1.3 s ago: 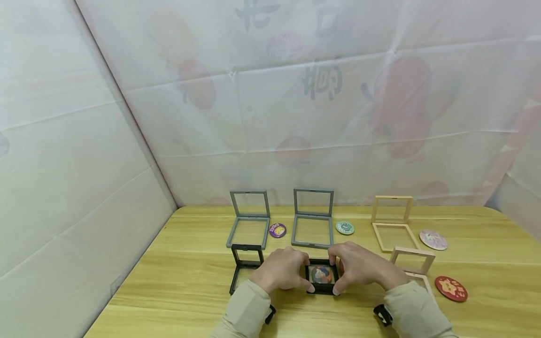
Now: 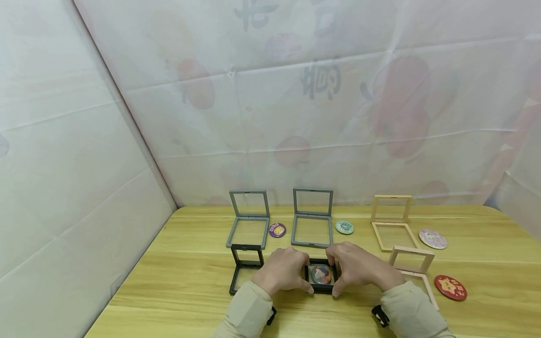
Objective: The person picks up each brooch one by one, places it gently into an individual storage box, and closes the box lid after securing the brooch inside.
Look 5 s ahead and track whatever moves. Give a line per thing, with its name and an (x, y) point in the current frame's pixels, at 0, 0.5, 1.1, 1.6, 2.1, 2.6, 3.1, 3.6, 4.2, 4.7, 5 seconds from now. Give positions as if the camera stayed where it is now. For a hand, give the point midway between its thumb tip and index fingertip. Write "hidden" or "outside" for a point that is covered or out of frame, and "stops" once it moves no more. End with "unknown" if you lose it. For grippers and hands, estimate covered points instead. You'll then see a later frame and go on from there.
left hand: (314, 287) (314, 287) (314, 289) (314, 289) (315, 289) (314, 288) (316, 287) (322, 276) (331, 270) (342, 268) (346, 268)
right hand: (336, 287) (336, 288) (337, 289) (338, 290) (338, 289) (338, 289) (335, 288) (347, 273) (364, 275) (373, 277) (377, 276)

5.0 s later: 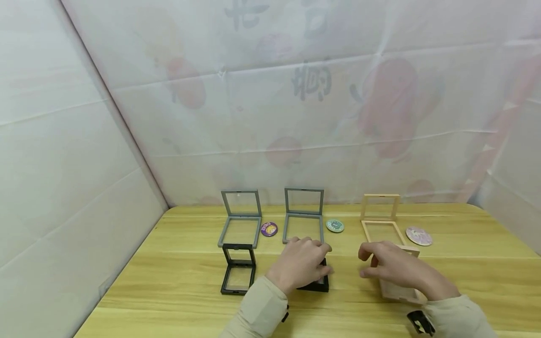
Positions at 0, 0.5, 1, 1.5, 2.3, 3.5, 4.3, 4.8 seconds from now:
left hand: (336, 265) (343, 266) (351, 268) (362, 271) (376, 274) (387, 285) (390, 292) (388, 292)
right hand: (365, 273) (376, 277) (386, 279) (397, 278) (417, 280) (435, 280) (433, 284) (432, 284)

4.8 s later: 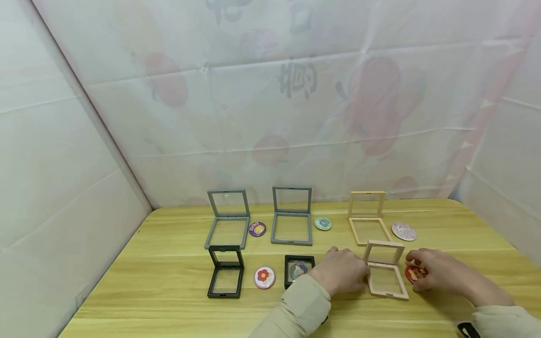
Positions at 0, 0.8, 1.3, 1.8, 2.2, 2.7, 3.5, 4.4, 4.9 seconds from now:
round red brooch with gold design: (418, 275) (418, 275) (418, 274) (415, 272) (413, 272) (411, 272) (405, 276) (397, 280) (393, 279)
right hand: (417, 279) (420, 280) (420, 280) (417, 277) (414, 276) (412, 279) (408, 286) (402, 291) (397, 291)

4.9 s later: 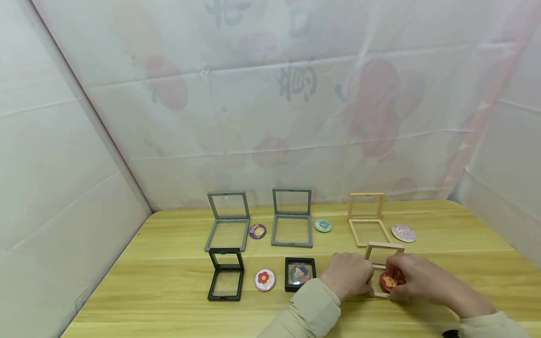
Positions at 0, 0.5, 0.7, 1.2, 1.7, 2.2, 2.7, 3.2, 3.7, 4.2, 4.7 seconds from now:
left hand: (377, 293) (377, 293) (377, 293) (377, 293) (377, 293) (379, 273) (379, 261) (379, 254) (376, 250) stops
right hand: (397, 292) (391, 290) (389, 289) (387, 290) (387, 287) (404, 276) (415, 263) (416, 257) (410, 250) (405, 250) (405, 249)

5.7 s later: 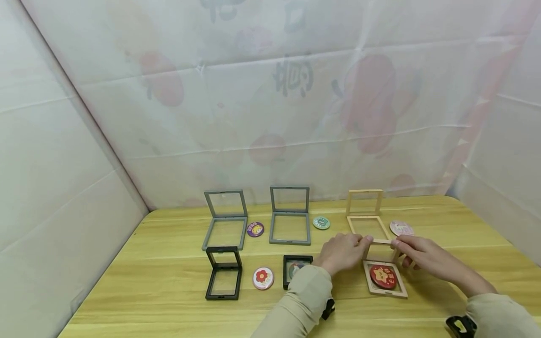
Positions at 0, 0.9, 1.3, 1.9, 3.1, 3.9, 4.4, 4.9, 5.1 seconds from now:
left hand: (376, 245) (380, 250) (382, 260) (383, 267) (382, 273) (381, 278) (378, 286) stops
right hand: (401, 248) (401, 254) (403, 261) (403, 266) (404, 272) (402, 277) (403, 281) stops

